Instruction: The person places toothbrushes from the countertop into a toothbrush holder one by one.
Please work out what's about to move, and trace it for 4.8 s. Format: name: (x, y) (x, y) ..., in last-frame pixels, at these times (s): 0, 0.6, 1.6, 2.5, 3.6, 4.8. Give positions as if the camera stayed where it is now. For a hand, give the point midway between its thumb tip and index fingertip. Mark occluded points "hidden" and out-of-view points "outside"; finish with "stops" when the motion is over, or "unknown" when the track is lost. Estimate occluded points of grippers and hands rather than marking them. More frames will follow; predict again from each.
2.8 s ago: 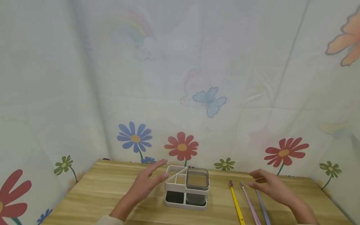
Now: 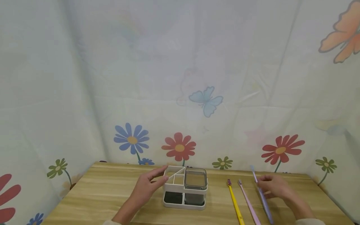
lavender-blue toothbrush: (262, 194) (254, 183) (234, 174) (213, 160) (187, 158) (180, 172)
right hand: (251, 180) (245, 171) (230, 163) (211, 152) (186, 149) (176, 162)

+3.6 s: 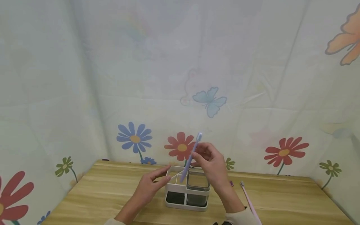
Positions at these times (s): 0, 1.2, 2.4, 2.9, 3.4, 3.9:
lavender-blue toothbrush: (190, 158) (182, 172) (182, 177) (179, 177) stops
right hand: (189, 150) (178, 162) (178, 166) (179, 165) (186, 162) (206, 164)

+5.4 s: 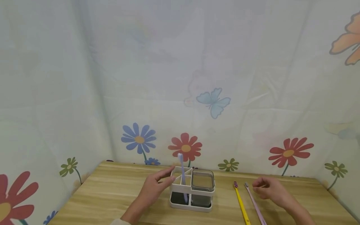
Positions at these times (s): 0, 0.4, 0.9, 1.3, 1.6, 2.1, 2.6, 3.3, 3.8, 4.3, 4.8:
pink toothbrush: (255, 206) (255, 206) (256, 206) (259, 205) (259, 203) (259, 197) (256, 190) (246, 182) (235, 175) (216, 167) (200, 163)
right hand: (247, 185) (248, 190) (246, 193) (247, 194) (247, 193) (247, 185) (248, 175) (238, 167) (230, 160) (212, 155) (199, 151)

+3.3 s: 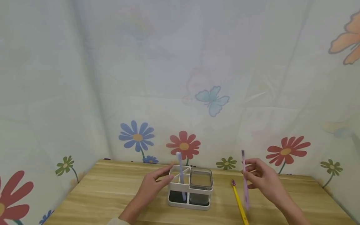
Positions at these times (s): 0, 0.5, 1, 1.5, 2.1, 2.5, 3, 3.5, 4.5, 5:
pink toothbrush: (245, 181) (234, 173) (215, 165) (200, 161) (194, 160) (190, 164) (187, 172) (186, 175) stops
right hand: (237, 166) (228, 159) (211, 154) (198, 150) (191, 151) (188, 155) (185, 160) (183, 163) stops

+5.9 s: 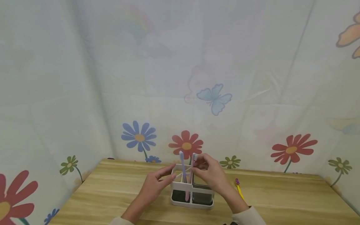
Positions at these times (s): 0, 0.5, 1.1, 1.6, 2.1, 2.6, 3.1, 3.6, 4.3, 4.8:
yellow toothbrush: (242, 198) (242, 198) (242, 198) (242, 198) (242, 198) (242, 198) (242, 198) (242, 198) (249, 207) (252, 207)
right hand: (189, 164) (199, 158) (217, 160) (228, 165) (233, 166) (236, 168) (237, 180) (237, 187) (234, 191) (236, 191)

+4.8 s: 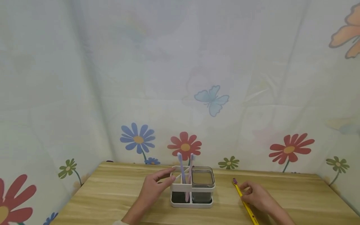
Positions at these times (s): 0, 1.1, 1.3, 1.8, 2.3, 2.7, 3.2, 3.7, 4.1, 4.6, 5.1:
yellow toothbrush: (246, 204) (246, 193) (246, 189) (244, 183) (239, 174) (230, 169) (216, 164) (208, 161) (201, 162) (193, 170) (190, 175)
right hand: (236, 191) (237, 184) (237, 179) (237, 171) (234, 163) (226, 158) (214, 154) (208, 152) (202, 153) (194, 159) (188, 165)

